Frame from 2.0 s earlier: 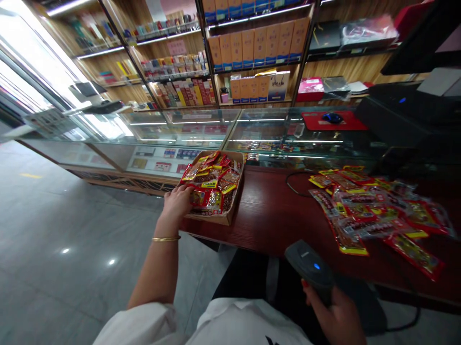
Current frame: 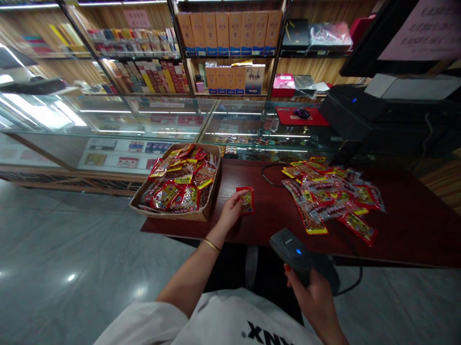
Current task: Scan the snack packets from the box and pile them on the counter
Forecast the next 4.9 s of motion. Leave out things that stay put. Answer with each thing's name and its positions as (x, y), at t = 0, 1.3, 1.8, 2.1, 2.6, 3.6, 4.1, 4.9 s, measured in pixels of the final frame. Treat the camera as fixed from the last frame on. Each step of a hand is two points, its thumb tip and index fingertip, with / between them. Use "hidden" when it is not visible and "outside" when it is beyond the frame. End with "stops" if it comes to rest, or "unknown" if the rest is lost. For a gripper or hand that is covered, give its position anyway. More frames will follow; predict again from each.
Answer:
dark handheld barcode scanner: (292, 254) (289, 250) (287, 246) (289, 247) (319, 261) (293, 252) stops
red snack packet with yellow label: (245, 200) (247, 200) (248, 201) (248, 201) (334, 191) (349, 197) stops
red snack packet with yellow label: (165, 196) (165, 196) (165, 196) (165, 196) (165, 196) (167, 190) (251, 192) (251, 194)
left hand: (245, 200)/(247, 192) (246, 200)/(249, 192) (247, 202)/(250, 194) (247, 201)/(248, 188) (334, 197)/(322, 179) (171, 191)/(168, 189) (255, 198)/(252, 191) (252, 197)/(249, 187)
right hand: (288, 267)/(287, 269) (285, 262)/(284, 265) (283, 258)/(281, 254) (286, 259)/(284, 253) (311, 269)/(308, 268) (285, 265)/(286, 267) (290, 264)/(291, 271) (291, 264)/(291, 269)

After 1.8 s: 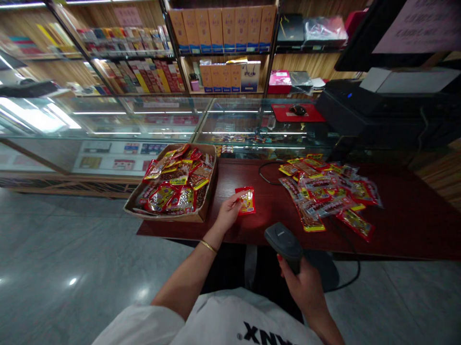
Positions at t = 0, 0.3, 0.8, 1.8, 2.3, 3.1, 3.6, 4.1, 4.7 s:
dark handheld barcode scanner: (285, 245) (286, 246) (317, 259) (291, 251) (296, 249) (294, 250) (292, 247) (291, 245) (289, 245)
red snack packet with yellow label: (245, 200) (245, 201) (330, 189) (345, 195) stops
red snack packet with yellow label: (158, 198) (158, 198) (158, 198) (162, 192) (247, 192) stops
left hand: (244, 202)/(247, 193) (244, 200)/(245, 188) (331, 194)/(319, 176) (166, 193)/(164, 191) (252, 197)/(249, 190) stops
right hand: (281, 257)/(280, 253) (284, 258)/(282, 252) (309, 267)/(307, 266) (283, 264)/(284, 266) (288, 264)/(289, 270) (289, 263)/(289, 268) (287, 259)/(287, 262) (287, 257)/(285, 255) (284, 256)/(283, 251)

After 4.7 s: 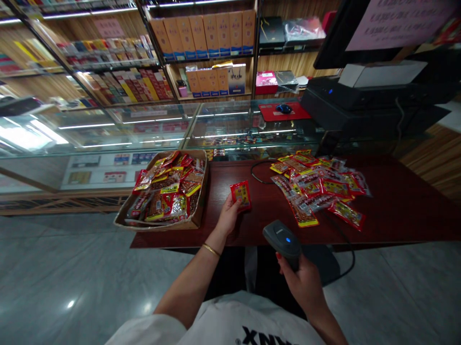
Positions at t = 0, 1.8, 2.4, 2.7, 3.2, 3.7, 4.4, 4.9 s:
dark handheld barcode scanner: (283, 243) (338, 262) (299, 264) (289, 264) (277, 245) (277, 244) (291, 251) (292, 251)
red snack packet with yellow label: (241, 196) (372, 222) stops
slim clear and red snack packet: hidden hidden hidden hidden hidden (235, 206) (242, 212) (241, 211)
right hand: (279, 255)/(279, 250) (329, 273)/(326, 287) (290, 283)/(290, 279) (282, 285)/(284, 282) (271, 262)/(272, 263) (271, 258)/(271, 259) (282, 265)/(283, 267) (285, 266)/(286, 269)

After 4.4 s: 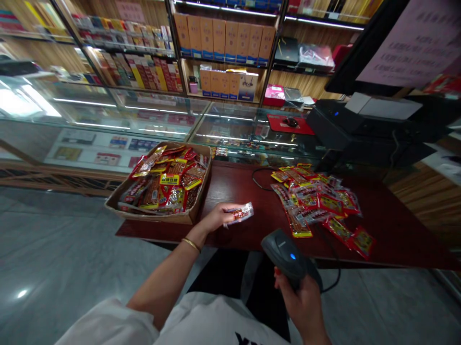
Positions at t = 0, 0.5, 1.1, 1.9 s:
dark handheld barcode scanner: (285, 258) (286, 258) (281, 256) (337, 298)
slim clear and red snack packet: (240, 214) (239, 212) (241, 215) (344, 221)
left hand: (239, 221)/(246, 209) (237, 219)/(244, 208) (239, 221)/(246, 211) (339, 230)/(349, 224)
right hand: (276, 271)/(275, 274) (279, 273)/(277, 277) (275, 270)/(273, 265) (321, 301)/(310, 310)

